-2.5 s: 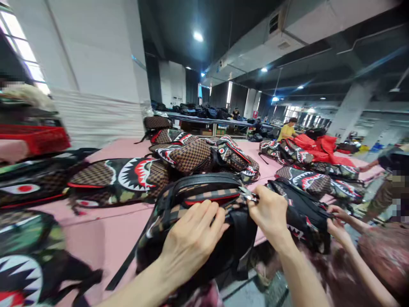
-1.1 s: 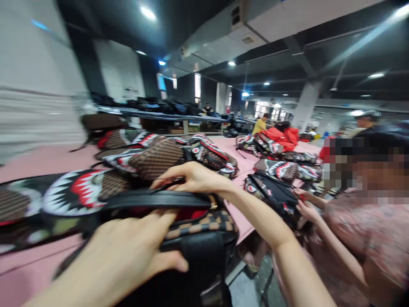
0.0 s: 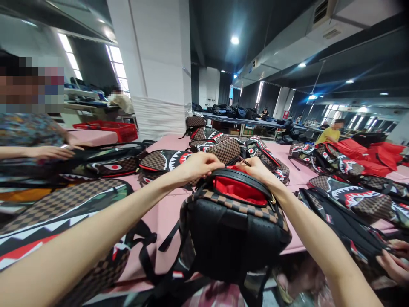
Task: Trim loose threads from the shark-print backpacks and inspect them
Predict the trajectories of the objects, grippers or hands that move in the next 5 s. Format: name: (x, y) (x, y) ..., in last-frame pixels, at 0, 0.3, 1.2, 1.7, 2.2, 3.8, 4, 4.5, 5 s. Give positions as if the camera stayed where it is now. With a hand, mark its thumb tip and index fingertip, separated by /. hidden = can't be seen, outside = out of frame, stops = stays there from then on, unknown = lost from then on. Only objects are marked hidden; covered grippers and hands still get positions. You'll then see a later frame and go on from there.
checkered camo shark-print backpack: (231, 229) (237, 228) (236, 227) (247, 244) outside (195, 254) stops
small thread snips: (243, 161) (256, 163) (272, 173) hidden hidden (223, 246) (202, 268) (200, 289) (211, 252)
left hand: (224, 166)/(219, 174) (234, 171)/(224, 178) (227, 166)/(221, 174) (223, 262)/(218, 277) (208, 195)/(217, 197) (189, 245)/(193, 246) (189, 245)/(194, 246) (189, 245)/(194, 243) (189, 245)/(195, 242)
right hand: (234, 166)/(244, 173) (246, 170)/(255, 177) (261, 178)/(259, 180) (307, 293)/(306, 289) (249, 200)/(248, 202) (211, 250)/(209, 259) (192, 270)/(192, 271) (194, 292)/(191, 301) (206, 252)/(204, 257)

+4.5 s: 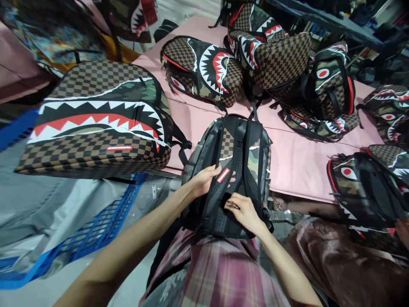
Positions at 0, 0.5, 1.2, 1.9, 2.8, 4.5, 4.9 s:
checkered camo shark-print backpack: (229, 175) (229, 176) (230, 174) (231, 175) (231, 177) (233, 175) (233, 158)
small thread snips: (233, 205) (246, 182) (242, 179) (242, 178) hidden (274, 153) (274, 153)
left hand: (225, 168)/(229, 167) (225, 168)/(230, 167) (226, 168)/(230, 170) (229, 167)/(236, 167) (219, 172)/(225, 175) (233, 109)/(236, 106) (272, 117)/(271, 120)
right hand: (227, 205)/(224, 209) (241, 180)/(238, 183) (228, 182)/(234, 176) (232, 177)/(233, 173) (270, 178)/(264, 181) (270, 151)/(270, 159) (269, 153)/(265, 156)

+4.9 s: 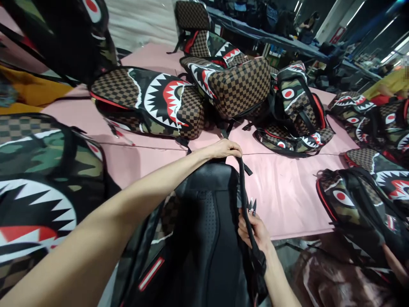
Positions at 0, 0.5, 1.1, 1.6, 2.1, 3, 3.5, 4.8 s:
checkered camo shark-print backpack: (192, 239) (201, 232) (199, 238) (197, 230) (198, 227) (199, 225) (197, 224) (197, 221)
small thread snips: (252, 209) (267, 207) (252, 261) (225, 264) (261, 194) (238, 169) (241, 167) (237, 166)
left hand: (241, 156)/(241, 158) (246, 158)/(234, 159) (229, 169)/(218, 172) (226, 162)/(227, 162) (225, 159)/(224, 164) (220, 155)/(220, 158) (227, 162)/(224, 163) (226, 158)/(222, 160)
right hand: (245, 213)/(241, 213) (262, 206)/(251, 213) (239, 261)/(230, 246) (225, 264)/(214, 258) (253, 192)/(247, 191) (234, 165)/(232, 165) (240, 166)/(238, 165) (234, 165)/(232, 164)

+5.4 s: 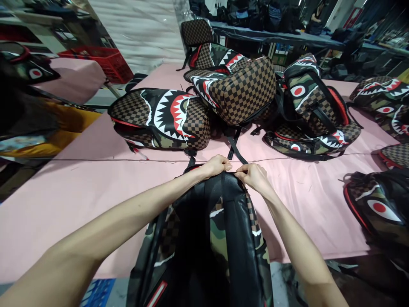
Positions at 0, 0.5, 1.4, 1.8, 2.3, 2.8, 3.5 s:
small thread snips: (239, 173) (238, 173) (237, 173) (239, 173) (237, 173) (253, 174) (244, 197)
left hand: (233, 168)/(227, 171) (232, 168)/(226, 170) (233, 167)/(227, 170) (233, 166)/(227, 169) (232, 165)/(227, 169) (207, 173)/(206, 160) (169, 153)/(175, 152)
right hand: (237, 174)/(236, 174) (236, 174)/(236, 174) (235, 174)/(235, 175) (236, 175)/(236, 175) (235, 175)/(235, 175) (242, 175)/(245, 173) (238, 197)/(239, 191)

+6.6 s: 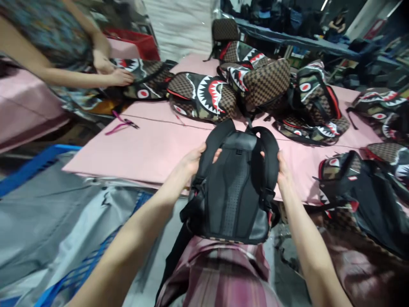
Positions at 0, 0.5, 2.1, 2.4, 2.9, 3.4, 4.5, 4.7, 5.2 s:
checkered camo shark-print backpack: (233, 186) (232, 188) (237, 190) (237, 189) (240, 191) (237, 191) (236, 192) (236, 193) (234, 185)
small thread snips: hidden hidden hidden hidden (290, 198) (294, 202) (297, 209) (296, 207) (290, 226)
left hand: (205, 145)/(218, 151) (253, 181)/(253, 176) (258, 187)/(252, 184) (257, 187)/(250, 183) (235, 165)/(239, 169) (186, 162)/(197, 165) (181, 135)/(202, 137) (178, 135)/(201, 140) (185, 217)/(190, 207)
right hand: (277, 149)/(263, 151) (273, 152)/(256, 151) (270, 199)/(267, 193) (282, 195)/(278, 188) (276, 197)/(274, 199) (281, 200)/(282, 200) (284, 207)/(287, 207) (284, 205)/(287, 205) (279, 230)/(281, 228)

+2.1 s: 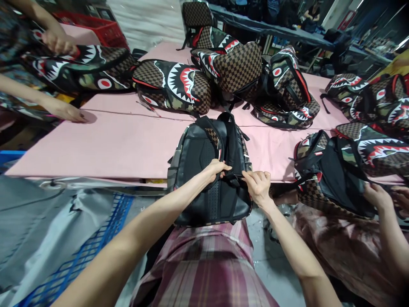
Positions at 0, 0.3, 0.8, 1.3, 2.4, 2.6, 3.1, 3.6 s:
small thread snips: hidden hidden (263, 175) (267, 179) (269, 184) (268, 184) (267, 204) (282, 239)
left hand: (233, 169)/(226, 166) (232, 169)/(224, 165) (206, 148)/(210, 151) (152, 149)/(166, 151) (139, 118)/(165, 120) (136, 118)/(164, 123) (159, 205)/(167, 197) (120, 252)/(114, 262)
right hand: (243, 178)/(240, 173) (253, 173)/(251, 167) (250, 176)/(249, 178) (256, 179)/(256, 179) (257, 184)/(261, 184) (257, 183)/(261, 183) (257, 208)/(260, 206) (273, 235)/(270, 233)

